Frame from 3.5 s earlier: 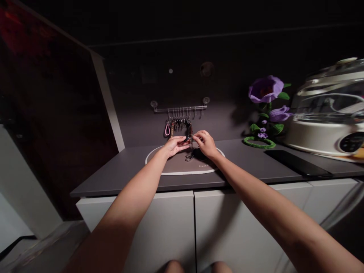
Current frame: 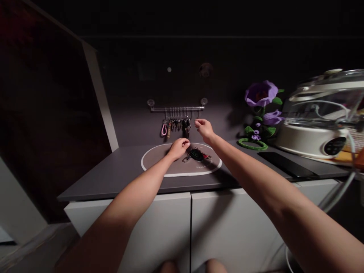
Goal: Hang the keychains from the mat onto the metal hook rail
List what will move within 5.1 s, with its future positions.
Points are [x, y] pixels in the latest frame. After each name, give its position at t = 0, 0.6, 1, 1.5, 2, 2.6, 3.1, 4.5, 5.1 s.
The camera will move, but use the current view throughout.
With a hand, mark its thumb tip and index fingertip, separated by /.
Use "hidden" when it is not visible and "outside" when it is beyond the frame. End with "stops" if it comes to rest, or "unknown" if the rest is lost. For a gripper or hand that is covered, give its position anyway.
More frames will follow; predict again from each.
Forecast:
green and black car key bunch: [197, 155] [197, 155] [197, 155] [196, 155] [194, 153] [188, 139] [183, 135] [192, 142] [196, 138]
left hand: [189, 144]/[191, 144] [193, 153]/[195, 149] [194, 156]/[197, 152] [193, 157]/[195, 152] [191, 153]/[190, 148] [191, 138]/[187, 138] [184, 131]/[185, 134] [191, 145]/[189, 139] [188, 145]/[191, 139]
right hand: [195, 122]/[194, 121] [199, 140]/[197, 140] [199, 141]/[197, 142] [200, 141]/[197, 142] [200, 140]/[197, 142] [198, 139]/[195, 141] [195, 139]/[193, 140] [200, 133]/[201, 136] [201, 124]/[201, 129]

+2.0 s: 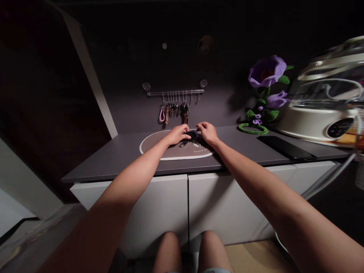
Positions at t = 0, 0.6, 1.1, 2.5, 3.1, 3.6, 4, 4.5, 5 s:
green and black car key bunch: [192, 137] [186, 123] [180, 119] [191, 126] [194, 122] [194, 111] stops
left hand: [190, 137]/[189, 133] [189, 122]/[186, 123] [182, 116]/[183, 118] [190, 130]/[187, 124] [187, 130]/[190, 124] [184, 122]/[186, 126] stops
right hand: [199, 125]/[196, 127] [197, 124]/[194, 126] [194, 124]/[192, 125] [199, 117]/[199, 120] [200, 107]/[200, 112] [197, 95]/[199, 101] [195, 94]/[196, 99] [196, 97]/[195, 101] unknown

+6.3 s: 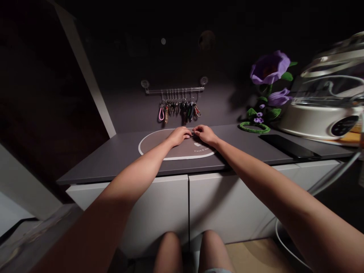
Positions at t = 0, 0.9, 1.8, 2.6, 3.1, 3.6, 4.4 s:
small red tag key: [192, 134] [189, 133] [190, 130] [202, 113] [203, 101] [200, 105] [202, 101]
left hand: [189, 136]/[193, 136] [189, 125]/[191, 127] [188, 123]/[189, 124] [187, 126]/[188, 129] [186, 127]/[187, 131] [186, 126]/[187, 131] [188, 123]/[176, 96]
right hand: [195, 132]/[193, 131] [192, 131]/[189, 130] [189, 125]/[191, 127] [201, 107]/[202, 111] [204, 92]/[204, 97] [202, 98]/[201, 101] [195, 113]/[207, 96]

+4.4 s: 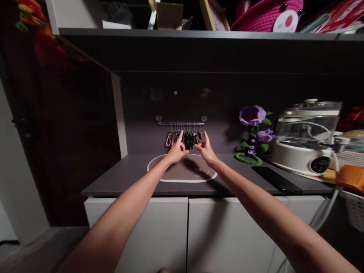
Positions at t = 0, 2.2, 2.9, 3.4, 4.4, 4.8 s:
dark brown fob keychain: [187, 142] [186, 144] [184, 134] [183, 162] hidden hidden
green and black car key bunch: [192, 140] hidden [189, 125] [190, 157] [194, 163] [194, 163]
pink loop keychain: [168, 140] [181, 139] [181, 127] [175, 154] [165, 165] [165, 165]
keys with tan tag: [173, 141] [180, 143] [178, 152] [177, 159] [159, 171] [159, 171]
bunch of metal and black keys: [177, 137] [184, 135] [181, 125] [174, 158] [169, 161] [169, 161]
left hand: [189, 152]/[181, 131] [180, 131]/[180, 134] [177, 120]/[181, 121] [173, 150]/[175, 151] [167, 144]/[165, 150] [158, 149]/[155, 167]

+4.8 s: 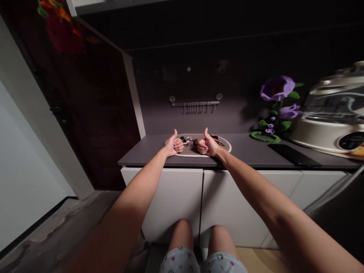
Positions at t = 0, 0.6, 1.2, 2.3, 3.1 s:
left hand: [176, 128]/[174, 143] [183, 126]/[181, 134] [184, 136]/[186, 137] [182, 134]/[183, 136] [181, 129]/[182, 130]
right hand: [205, 128]/[207, 145] [198, 125]/[198, 138] [191, 132]/[189, 133] [187, 136]/[186, 137] [185, 132]/[185, 133]

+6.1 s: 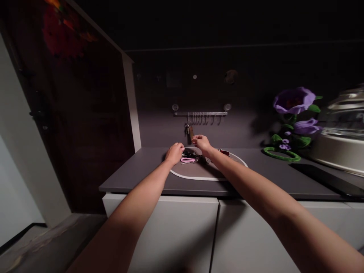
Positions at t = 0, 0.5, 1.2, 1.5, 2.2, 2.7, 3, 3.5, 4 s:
small black key: [191, 153] [191, 153] [191, 153] [191, 153] [189, 153] [189, 152] [190, 151] [195, 135] [194, 126]
left hand: [183, 148]/[184, 149] [185, 152]/[188, 151] [186, 153]/[186, 156] [186, 153]/[185, 156] [185, 146]/[187, 148] [186, 146]/[186, 148] [185, 146]/[186, 148] [185, 147]/[187, 150] [185, 148]/[187, 151]

